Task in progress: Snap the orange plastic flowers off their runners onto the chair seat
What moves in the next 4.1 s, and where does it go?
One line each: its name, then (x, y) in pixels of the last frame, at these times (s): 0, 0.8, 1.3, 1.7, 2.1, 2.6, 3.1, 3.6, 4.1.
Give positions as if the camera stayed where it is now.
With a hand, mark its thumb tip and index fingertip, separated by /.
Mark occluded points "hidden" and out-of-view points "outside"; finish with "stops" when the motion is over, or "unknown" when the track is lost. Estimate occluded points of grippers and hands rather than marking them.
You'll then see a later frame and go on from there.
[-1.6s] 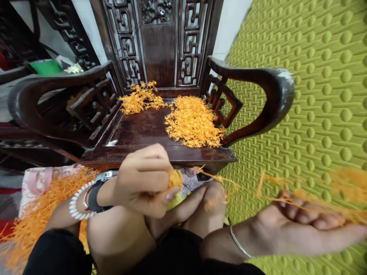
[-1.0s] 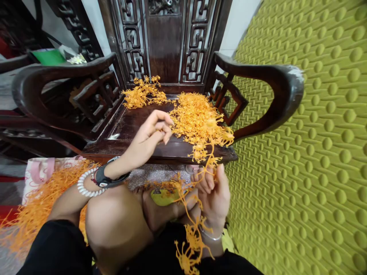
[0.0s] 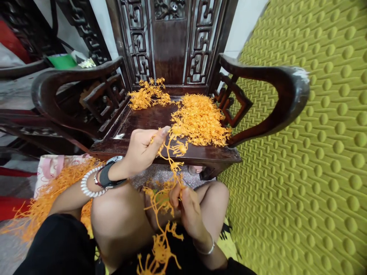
orange plastic flower runner: (169, 187) (175, 197) (184, 154) (180, 158) (170, 165) (187, 174) (184, 154) (180, 153) (179, 156)
left hand: (168, 130)/(151, 153) (195, 150)/(170, 163) (182, 112)/(169, 128) (191, 128)/(176, 140) (186, 137)/(168, 148) (207, 143)/(191, 153) (202, 127)/(185, 138) (191, 117)/(177, 129) (194, 128)/(178, 134)
right hand: (186, 188)/(176, 209) (197, 216)/(184, 227) (202, 224)/(192, 238) (211, 182)/(205, 183) (208, 126)/(207, 124) (207, 152)/(198, 155) (194, 161)/(195, 172) (223, 210)/(215, 219) (219, 141)/(219, 144)

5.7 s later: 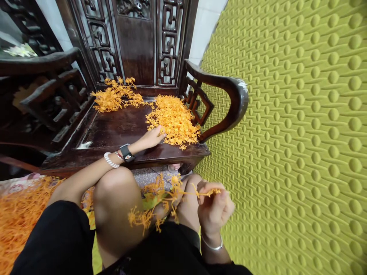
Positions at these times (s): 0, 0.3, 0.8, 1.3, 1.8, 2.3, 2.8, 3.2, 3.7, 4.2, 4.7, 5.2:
orange plastic flower runner: (175, 199) (176, 187) (180, 178) (186, 175) (193, 172) (180, 183) (143, 173) (133, 180) (144, 180) (142, 162) (143, 189) (122, 166)
left hand: (168, 134)/(165, 134) (171, 134)/(170, 128) (185, 172)/(175, 180) (167, 143)/(157, 153) (164, 132)/(163, 125) (184, 188)/(186, 187) (159, 158)/(164, 164) (144, 138)/(159, 141) (156, 147)/(155, 141) (161, 152)/(163, 147) (162, 185)/(181, 167) (135, 131)/(143, 120)
right hand: (221, 187)/(200, 190) (217, 180)/(199, 184) (218, 170)/(200, 173) unknown

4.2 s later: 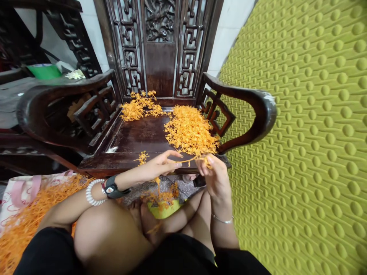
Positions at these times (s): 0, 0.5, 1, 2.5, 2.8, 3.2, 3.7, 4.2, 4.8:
orange plastic flower runner: (163, 172) (167, 199) (148, 174) (209, 155) (198, 158) (205, 161) (189, 172) (187, 145) (150, 126)
left hand: (182, 164)/(183, 158) (186, 197)/(204, 181) (161, 143)/(168, 133) (189, 168)/(195, 173) (192, 171)/(196, 175) (188, 160)/(175, 174) (203, 192)/(180, 200) (189, 143)/(169, 162) (152, 121)/(167, 130)
right hand: (206, 158)/(204, 171) (254, 193)/(241, 208) (244, 140)/(224, 146) (230, 158)/(211, 143) (202, 174)/(202, 148) (191, 179)/(204, 158) (211, 201)/(208, 155) (225, 205)/(232, 154) (198, 133)/(195, 133)

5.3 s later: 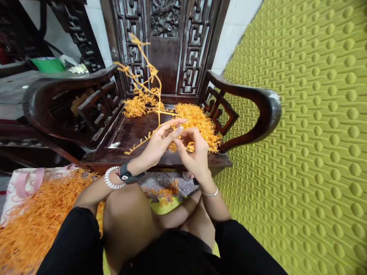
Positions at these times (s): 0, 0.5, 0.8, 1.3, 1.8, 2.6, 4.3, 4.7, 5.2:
orange plastic flower runner: (158, 111) (180, 148) (169, 147) (170, 122) (163, 120) (204, 188) (164, 175) (173, 179) (179, 174)
left hand: (182, 130)/(186, 123) (182, 130)/(190, 128) (183, 133)/(189, 134) (180, 128)/(180, 149) (173, 126)/(175, 131) (181, 228)/(192, 171) (178, 152)/(164, 173) (184, 161)/(175, 176) (183, 153)/(180, 167)
right hand: (174, 141)/(180, 139) (183, 142)/(179, 137) (174, 146)/(175, 148) (191, 155)/(191, 162) (200, 153)/(199, 163) (202, 203)/(203, 206) (191, 179)/(175, 179) (193, 172)/(179, 171) (203, 170)/(193, 188)

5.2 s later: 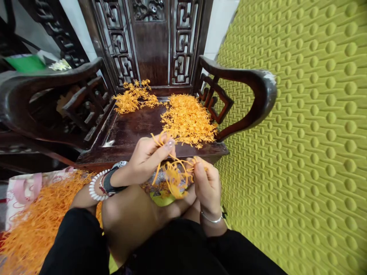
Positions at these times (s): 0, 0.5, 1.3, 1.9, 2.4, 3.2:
orange plastic flower runner: (172, 167) (148, 152) (161, 146) (170, 149) (158, 162) (158, 156)
left hand: (174, 145)/(172, 160) (145, 138)/(153, 154) (173, 154)/(164, 156) (178, 169)/(168, 163) (157, 165)/(145, 179) (160, 148)/(149, 163)
right hand: (197, 160)/(188, 179) (240, 166)/(222, 161) (168, 157)/(167, 172) (176, 150)/(172, 154) (201, 155)/(200, 183) (164, 179)/(171, 192)

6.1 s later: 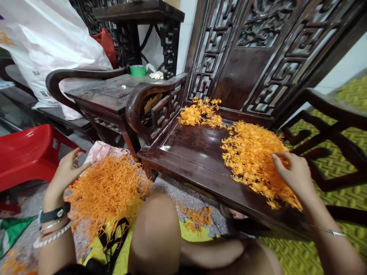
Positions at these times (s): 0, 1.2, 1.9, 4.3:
left hand: (94, 158)/(85, 149) (167, 157)/(165, 146) (160, 144)/(163, 143) unknown
right hand: (269, 154)/(271, 158) (245, 190)/(255, 184) (245, 189)/(254, 184) (192, 220)/(194, 212)

